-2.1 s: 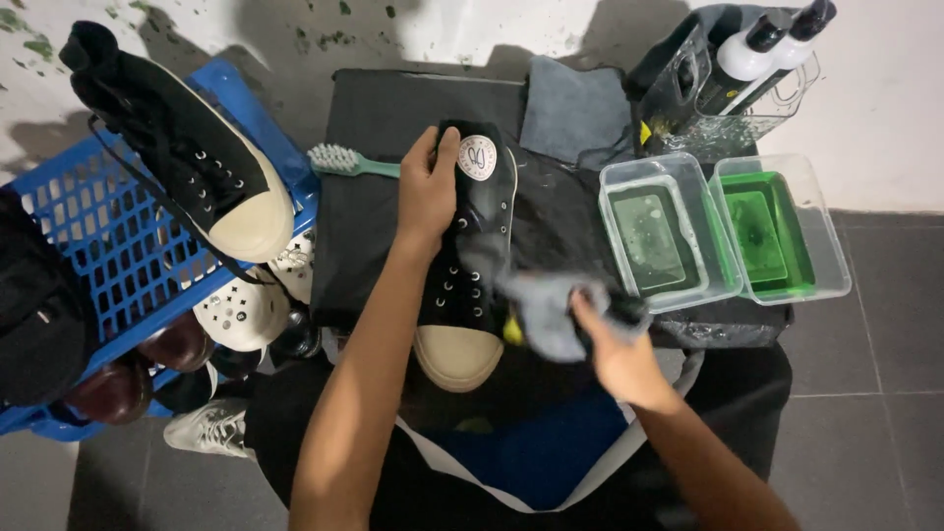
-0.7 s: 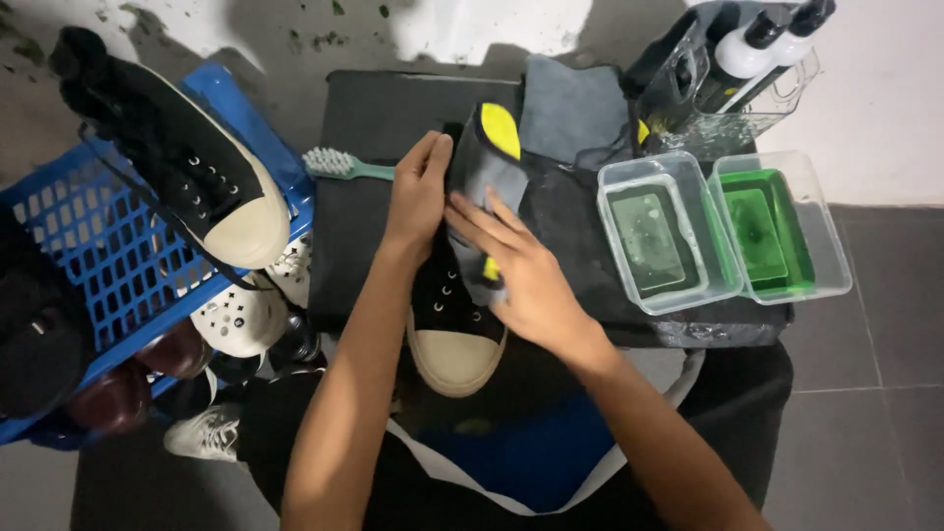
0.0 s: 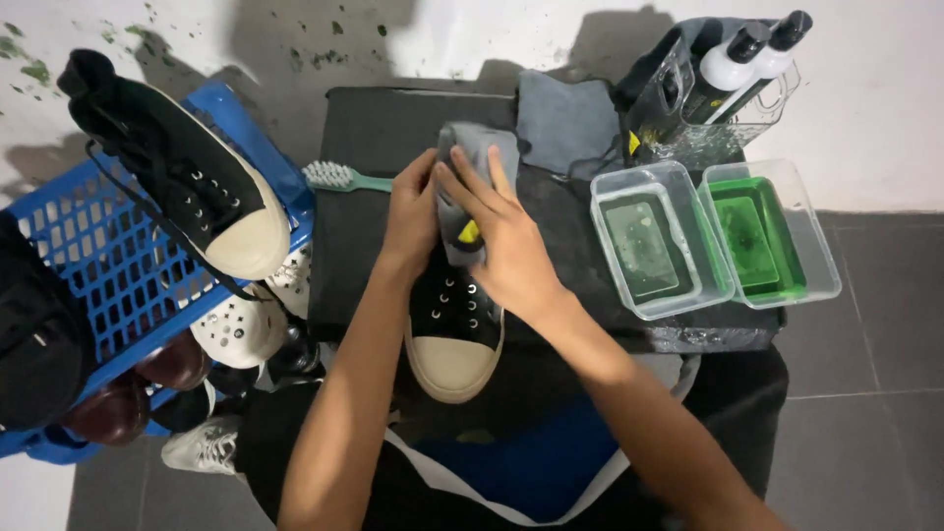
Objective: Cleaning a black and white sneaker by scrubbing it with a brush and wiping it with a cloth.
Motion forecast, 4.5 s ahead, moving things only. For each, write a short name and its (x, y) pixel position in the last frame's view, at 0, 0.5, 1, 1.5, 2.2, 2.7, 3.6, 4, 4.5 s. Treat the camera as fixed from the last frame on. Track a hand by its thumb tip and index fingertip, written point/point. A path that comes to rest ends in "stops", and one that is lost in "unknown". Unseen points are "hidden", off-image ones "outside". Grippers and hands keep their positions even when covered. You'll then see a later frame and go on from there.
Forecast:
gray and yellow microfiber cloth: (474, 189) (567, 124) (479, 180) (500, 181) (498, 182) (539, 100) (522, 152) (465, 170) (503, 164)
left hand: (447, 161)/(465, 160) (453, 152)/(469, 159) (443, 160)/(462, 152) (434, 165)/(449, 156) (434, 159)/(435, 148) (487, 191)/(470, 169) (476, 188)/(459, 149) (460, 201)/(472, 163) (481, 200)/(480, 153)
right hand: (489, 258)/(438, 170) (580, 138)/(595, 100) (464, 252)/(457, 209) (513, 244)/(492, 159) (505, 248)/(488, 159) (540, 199)/(502, 111) (539, 159)/(573, 159) (465, 233)/(443, 157) (527, 193)/(513, 135)

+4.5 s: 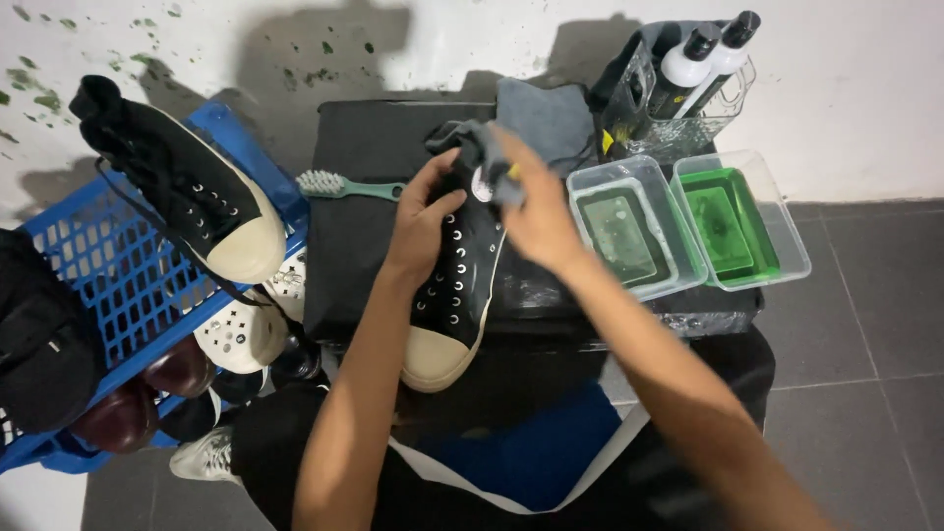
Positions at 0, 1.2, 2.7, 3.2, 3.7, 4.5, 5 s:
black high-top sneaker with white toe cap: (454, 273) (475, 267) (454, 264) (458, 262) (461, 259) (473, 190) (475, 171)
gray and yellow microfiber cloth: (481, 159) (526, 164) (492, 166) (504, 143) (496, 153) (579, 121) (598, 109)
left hand: (463, 195)/(461, 151) (478, 186)/(502, 160) (459, 181)/(460, 173) (455, 181)/(457, 175) (468, 175)/(471, 164) (368, 166)/(353, 163) (317, 200)/(361, 186)
right hand: (505, 186)/(488, 132) (542, 196)/(506, 136) (527, 205)/(488, 137) (513, 167)/(494, 132) (504, 168)/(491, 135) (590, 131)/(584, 104) (603, 120)/(602, 95)

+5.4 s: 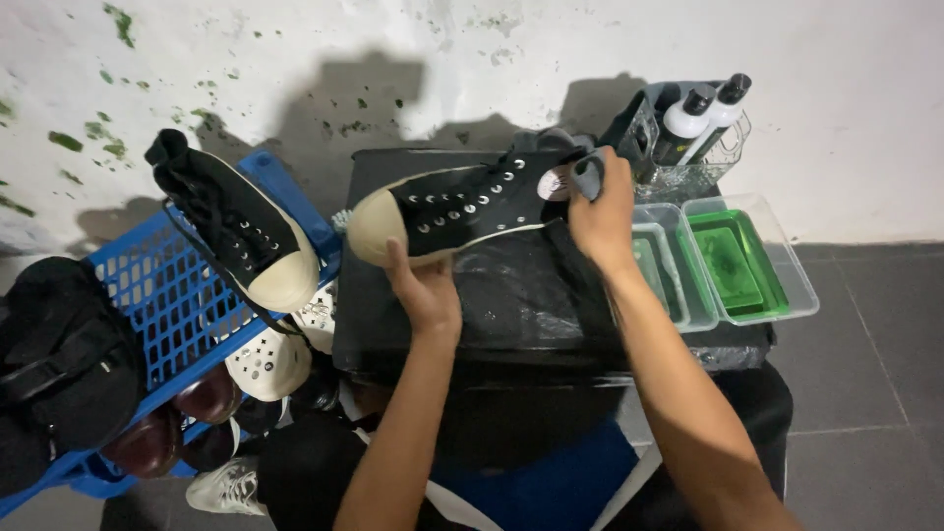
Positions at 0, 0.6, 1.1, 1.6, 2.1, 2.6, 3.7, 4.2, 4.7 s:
black high-top sneaker with white toe cap: (465, 209) (432, 238) (450, 241) (469, 255) (465, 253) (482, 267) (480, 279) (477, 260) (473, 253)
gray and yellow microfiber cloth: (583, 168) (572, 233) (498, 247) (571, 229) (506, 282) (529, 183) (503, 233) (528, 325) (471, 295)
left hand: (385, 232)/(386, 218) (391, 223)/(376, 237) (423, 196)/(451, 216) (421, 216)/(472, 206) (447, 203)/(459, 224) (447, 222)/(466, 227) (452, 222)/(464, 229) (447, 214)/(465, 221) (467, 234)/(463, 212)
right hand: (587, 179)/(580, 159) (577, 208)/(589, 209) (538, 304)/(476, 248) (596, 214)/(605, 213) (541, 350)/(502, 323) (529, 243)/(487, 200) (532, 315)/(486, 268) (518, 302)/(493, 268) (474, 349)/(447, 299)

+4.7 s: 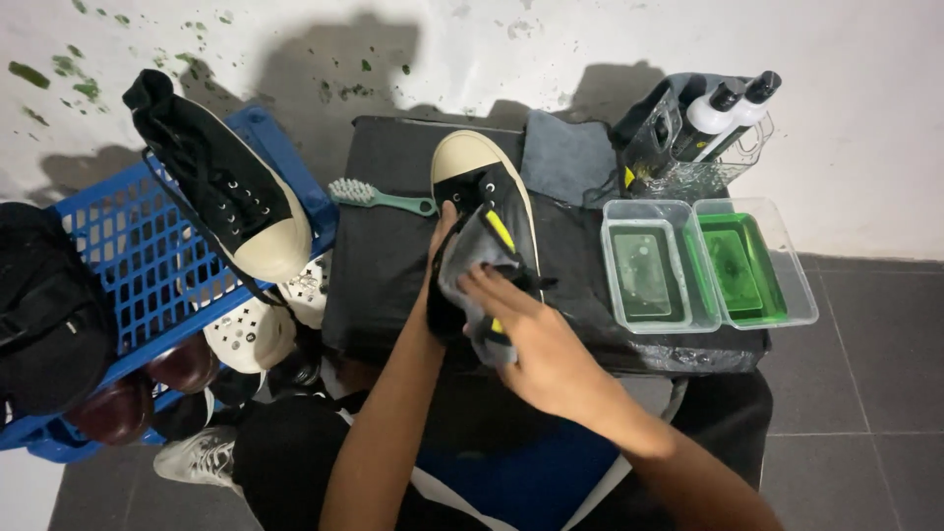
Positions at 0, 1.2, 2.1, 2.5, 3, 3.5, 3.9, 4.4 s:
black high-top sneaker with white toe cap: (479, 236) (486, 249) (488, 263) (485, 252) (498, 254) (499, 256) (502, 268) (503, 278)
gray and yellow microfiber cloth: (484, 280) (524, 301) (524, 216) (526, 266) (538, 324) (642, 293) (514, 189) (480, 184)
left hand: (477, 215)/(472, 191) (460, 204)/(469, 211) (467, 199)/(470, 214) (472, 194)/(466, 214) (462, 205)/(469, 214) (471, 197)/(469, 210) (482, 202)/(468, 209) (489, 206)/(482, 199)
right hand: (482, 338)/(458, 283) (550, 361)/(490, 328) (533, 295)/(487, 233) (541, 354)/(499, 298) (560, 391)/(502, 345) (710, 256)/(712, 261) (524, 227)/(481, 157) (528, 244)/(475, 184)

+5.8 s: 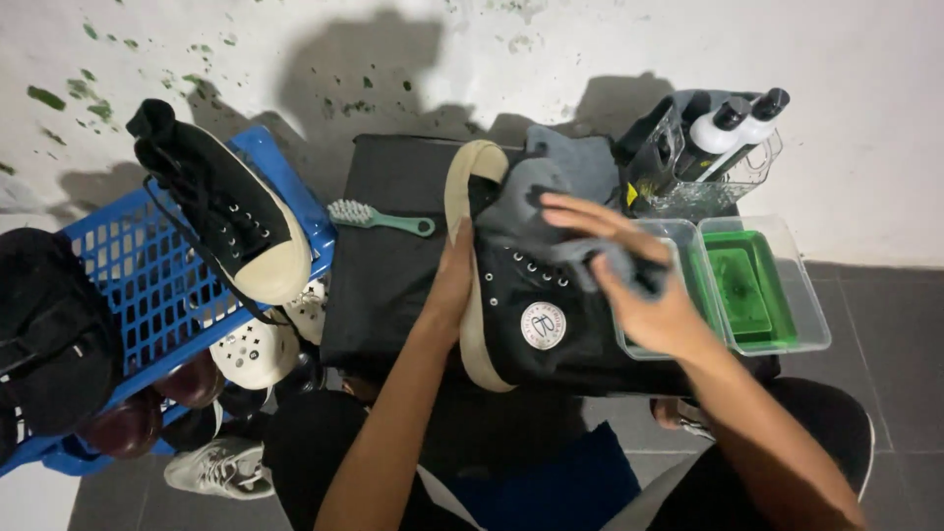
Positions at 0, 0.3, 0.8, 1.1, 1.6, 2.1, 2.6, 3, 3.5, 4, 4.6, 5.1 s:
black high-top sneaker with white toe cap: (509, 280) (490, 275) (498, 276) (489, 280) (483, 272) (485, 283) (477, 271) (475, 250) (477, 272) (473, 262) stops
gray and yellow microfiber cloth: (553, 221) (508, 279) (578, 227) (512, 266) (580, 245) (499, 222) (538, 277) (492, 313) (631, 309) (564, 344) (560, 309) (569, 321)
left hand: (478, 210)/(473, 204) (476, 203)/(475, 202) (466, 199)/(480, 218) (465, 205)/(479, 217) (444, 210)/(488, 216) (448, 217)/(482, 214) (457, 207)/(496, 216) (437, 216)/(475, 216) (440, 224)/(487, 217) (426, 223)/(471, 212) (436, 221)/(463, 215) (436, 219)/(468, 216)
right hand: (589, 256)/(545, 230) (551, 333)/(515, 306) (610, 232)/(592, 226) (550, 313)/(490, 271) (593, 265)/(578, 264) (524, 290)/(469, 237) (575, 308)/(519, 289) (502, 375)/(470, 358) (671, 296)/(645, 267) (560, 372)/(557, 292) (561, 329)/(536, 269) (570, 318)/(562, 307)

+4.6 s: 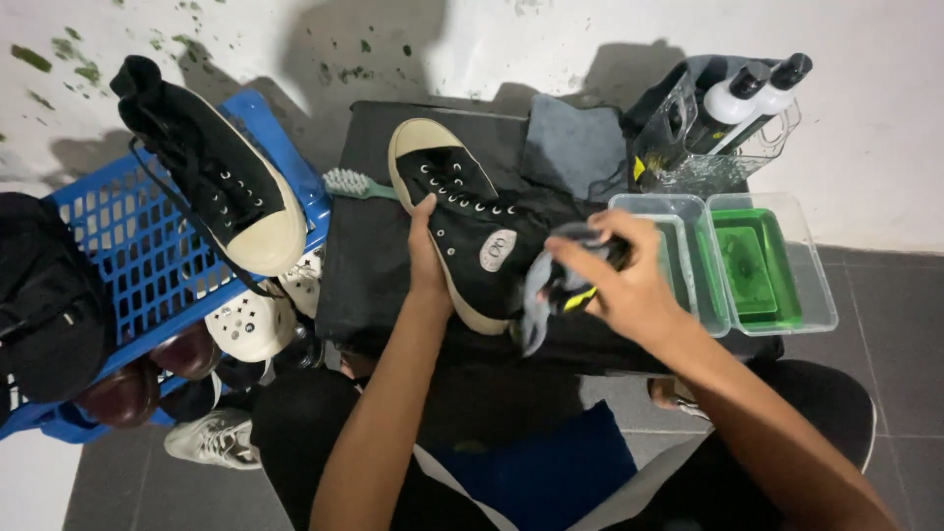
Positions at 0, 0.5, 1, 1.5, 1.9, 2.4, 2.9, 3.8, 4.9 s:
gray and yellow microfiber cloth: (561, 280) (569, 293) (556, 316) (540, 339) (557, 317) (546, 329) (561, 308) (528, 324) (581, 299)
left hand: (435, 189)/(463, 184) (434, 186)/(468, 185) (436, 186)/(473, 187) (432, 192)/(469, 190) (452, 208)/(457, 199) (454, 195)/(468, 192) (449, 195)/(468, 192) (453, 196)/(476, 196) (439, 188)/(469, 190)
right hand: (560, 301)/(537, 239) (570, 289)/(563, 279) (533, 304)/(538, 303) (516, 327)/(516, 329) (532, 295)/(536, 301) (546, 327)/(509, 294) (584, 303)/(556, 260) (525, 303)/(503, 295) (611, 316)/(577, 261)

